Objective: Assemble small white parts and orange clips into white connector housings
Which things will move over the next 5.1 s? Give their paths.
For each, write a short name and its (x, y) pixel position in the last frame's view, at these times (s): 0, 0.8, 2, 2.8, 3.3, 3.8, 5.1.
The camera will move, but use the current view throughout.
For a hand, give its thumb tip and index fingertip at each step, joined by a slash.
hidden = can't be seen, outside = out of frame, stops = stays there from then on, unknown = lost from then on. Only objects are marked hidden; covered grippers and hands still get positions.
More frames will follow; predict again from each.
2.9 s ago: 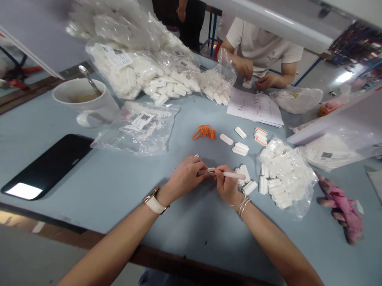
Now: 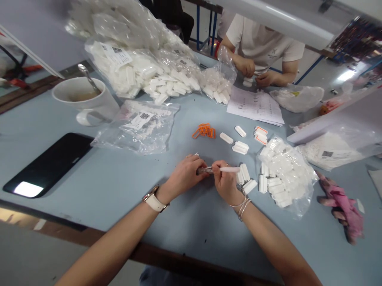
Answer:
pale pink pen-shaped pick tool: (227, 169) (231, 172) (221, 177) (227, 171) (224, 161) (233, 166) (226, 164)
right hand: (215, 166)/(212, 170) (217, 168)/(213, 171) (209, 172)/(208, 175) (213, 168)/(210, 171) (211, 161)/(210, 166) (218, 163)/(213, 168) (212, 163)/(208, 168)

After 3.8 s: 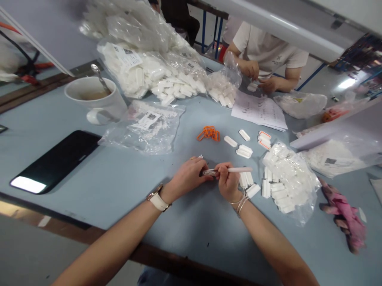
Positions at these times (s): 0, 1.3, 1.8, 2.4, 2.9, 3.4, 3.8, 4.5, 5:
pale pink pen-shaped pick tool: (237, 170) (231, 168) (224, 171) (229, 171) (232, 169) (233, 166) (227, 167) (231, 168) (222, 173)
right hand: (222, 166)/(217, 171) (217, 166)/(212, 171) (213, 167)/(210, 171) (215, 169)/(211, 172) (219, 167)/(214, 171) (220, 165)/(215, 170) (214, 166)/(212, 170) (219, 167)/(213, 171) (210, 170)/(208, 173)

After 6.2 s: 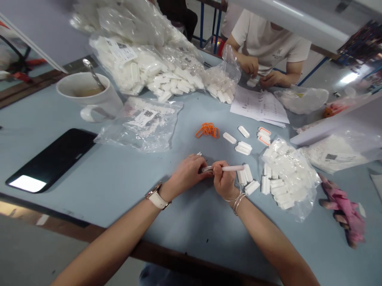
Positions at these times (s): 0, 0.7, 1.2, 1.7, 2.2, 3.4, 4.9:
pale pink pen-shaped pick tool: (230, 168) (235, 170) (223, 172) (241, 160) (251, 169) (252, 158) (250, 158)
white connector housing: (208, 168) (210, 167) (211, 165) (230, 147) stops
white connector housing: hidden hidden hidden hidden (246, 170) (213, 173) (212, 174)
left hand: (210, 170)/(203, 171) (206, 169)/(205, 167) (207, 168)/(206, 165) (206, 167)/(207, 162) (205, 166)/(205, 165) (215, 175)/(212, 172) (211, 175)/(209, 172)
right hand: (216, 166)/(211, 169) (222, 162)/(217, 159) (214, 165)/(218, 164) (240, 153)/(239, 154) (249, 171)/(249, 168) (255, 156)/(251, 152) (247, 154)/(248, 154)

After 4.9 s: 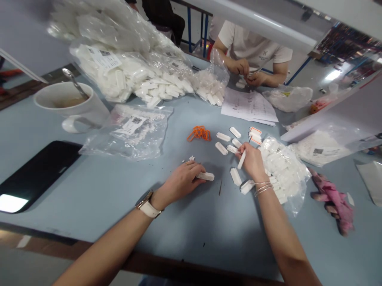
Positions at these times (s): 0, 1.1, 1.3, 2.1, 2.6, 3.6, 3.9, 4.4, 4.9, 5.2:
pale pink pen-shaped pick tool: (242, 158) (224, 173) (224, 173) (212, 182) stops
white connector housing: (206, 176) (205, 160) (206, 160) (197, 169) stops
left hand: (205, 178)/(203, 175) (203, 170)/(199, 162) (199, 168)/(200, 162) (180, 155)/(181, 157) (180, 162)/(182, 164) (192, 165)/(194, 168) (193, 167)/(194, 165) (188, 160)/(189, 163) (185, 162)/(187, 165) (187, 162)/(191, 164)
right hand: (240, 154)/(240, 154) (204, 168)/(216, 170) (205, 168)/(216, 170) (203, 173)/(207, 178) (200, 176)/(204, 178) (202, 174)/(201, 179) (202, 173)/(198, 175) (200, 173)/(199, 175) (201, 173)/(201, 177) (202, 174)/(202, 177)

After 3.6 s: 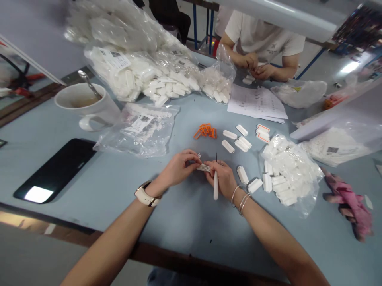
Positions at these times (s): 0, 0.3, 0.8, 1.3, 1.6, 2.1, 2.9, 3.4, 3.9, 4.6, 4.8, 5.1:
left hand: (199, 163)/(201, 165) (200, 164)/(201, 163) (195, 158)/(196, 160) (191, 160)/(194, 162) (194, 160)/(198, 161) (199, 163)/(202, 166) (200, 166)/(203, 162) (192, 158)/(193, 162) (192, 160)/(193, 165) (202, 164)/(204, 166) stops

